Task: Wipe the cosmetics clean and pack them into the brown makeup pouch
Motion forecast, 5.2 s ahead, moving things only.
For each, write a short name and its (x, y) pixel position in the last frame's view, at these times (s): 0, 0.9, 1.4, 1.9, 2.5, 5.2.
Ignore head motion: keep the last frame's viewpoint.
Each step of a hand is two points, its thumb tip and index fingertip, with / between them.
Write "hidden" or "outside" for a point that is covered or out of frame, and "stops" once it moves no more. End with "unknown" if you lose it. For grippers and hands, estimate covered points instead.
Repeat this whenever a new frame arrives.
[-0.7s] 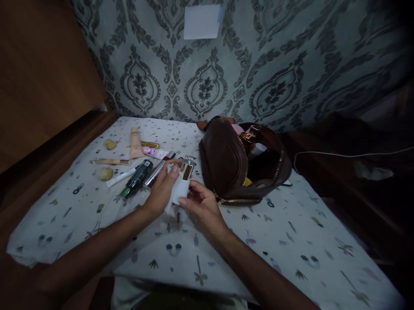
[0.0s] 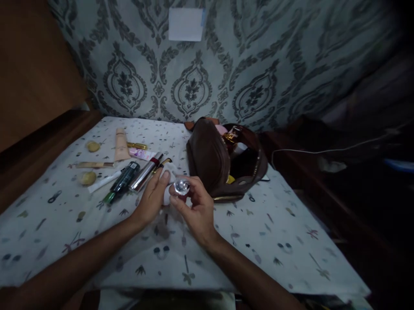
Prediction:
white bottle with silver cap: (179, 189) (278, 154) (265, 156) (254, 167) hidden hidden
white wipe: (166, 195) hidden hidden hidden (258, 157) (226, 137)
brown makeup pouch: (225, 160) (237, 158) (226, 162) (227, 162) (255, 153) (243, 158)
left hand: (169, 171)/(174, 175) (254, 177)/(247, 173) (235, 187)/(239, 188) (229, 184)/(229, 185) (254, 150)/(271, 159) (244, 138)/(238, 144)
right hand: (169, 196)/(175, 182) (266, 158)/(269, 153) (259, 160)/(260, 160) (252, 172)/(245, 167) (258, 169)/(246, 166) (250, 168)/(244, 163)

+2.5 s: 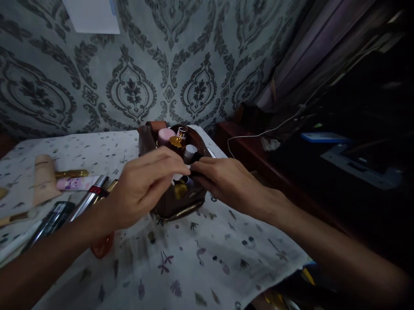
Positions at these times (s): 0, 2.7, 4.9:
white wipe: (177, 177) (146, 153) (147, 176)
left hand: (172, 168)/(192, 175) (165, 151)/(165, 157) (171, 171)/(157, 182)

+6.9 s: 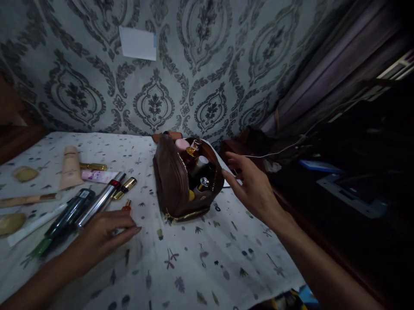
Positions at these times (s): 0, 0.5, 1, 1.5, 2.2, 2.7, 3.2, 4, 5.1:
dark green bottle: (67, 220) (67, 220) (67, 220) (67, 220) (72, 216) (90, 213) (115, 208) (105, 228) (108, 231)
white wipe: hidden hidden hidden hidden hidden hidden (73, 187) (74, 197) (80, 204)
left hand: (139, 226)/(133, 240) (46, 176)/(57, 185) (68, 172)/(75, 164) (86, 180)/(98, 169) (87, 210)/(77, 203) unknown
right hand: (223, 171)/(223, 155) (182, 212)/(174, 200) (113, 200)/(113, 196) (120, 199)/(121, 196) (122, 200)/(121, 196) (95, 225)/(95, 207) (112, 225)/(115, 205) (106, 239)/(113, 212) (108, 236)/(115, 215)

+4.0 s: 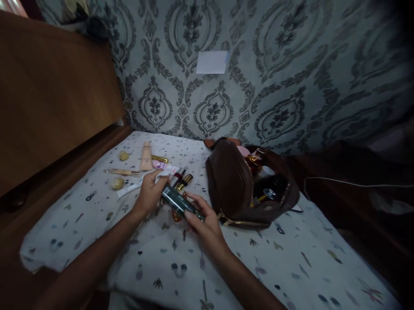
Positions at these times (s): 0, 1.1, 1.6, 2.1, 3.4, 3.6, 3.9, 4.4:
dark green bottle: (181, 204) (183, 207) (203, 204) (244, 215) (301, 172) (289, 170) (263, 173) (250, 175)
white wipe: (162, 176) (167, 181) (187, 181) (213, 181) hidden hidden hidden (242, 191)
right hand: (183, 212)/(183, 195) (188, 209)/(184, 198) (216, 218)/(214, 203) (262, 228)/(264, 213) (299, 171)/(302, 165) (286, 174)/(290, 173) (260, 180)/(270, 179) (251, 180)/(251, 177)

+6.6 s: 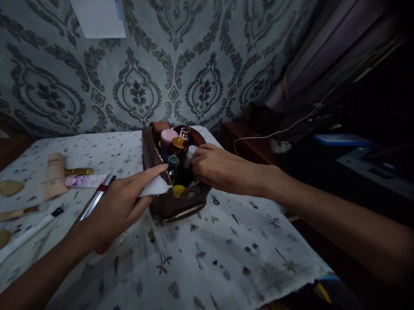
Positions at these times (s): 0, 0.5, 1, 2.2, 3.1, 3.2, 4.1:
small yellow jar: (10, 188) (10, 188) (10, 188) outside (104, 215) (108, 215) (98, 222)
white wipe: (155, 187) (142, 191) (73, 213) outside (96, 213) (94, 215) (58, 209)
left hand: (148, 189)/(167, 166) (134, 194)/(145, 163) (68, 222)/(87, 207) (8, 176)/(5, 178) (105, 216)/(105, 207) (96, 215)/(101, 205) (54, 201)/(74, 199)
right hand: (198, 173)/(202, 182) (194, 175)/(196, 181) (183, 171)/(187, 177) (83, 228)/(98, 235) (99, 229)/(108, 204) (100, 228)/(109, 203) (92, 236)/(102, 212)

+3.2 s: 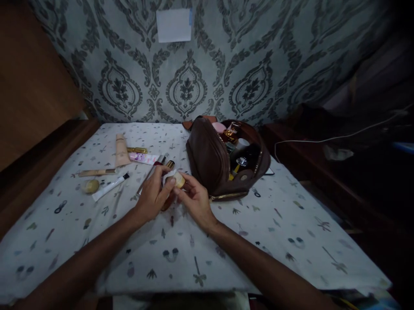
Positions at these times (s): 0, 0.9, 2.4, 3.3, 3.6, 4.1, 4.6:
small yellow jar: (178, 181) (173, 184) (176, 185) (244, 141) (241, 147) (238, 155) (241, 159)
white wipe: (169, 178) (152, 167) (168, 196) (174, 194) stops
left hand: (173, 178)/(171, 173) (153, 161)/(158, 163) (171, 184)/(174, 178) (175, 194)/(181, 187) (173, 193)/(179, 187) (173, 195)/(180, 187) (175, 199)/(179, 188)
right hand: (173, 189)/(175, 174) (171, 192)/(173, 178) (176, 195)/(182, 181) (247, 144)/(245, 138) (243, 150)/(242, 142) (239, 160)/(239, 159) (244, 162)/(243, 162)

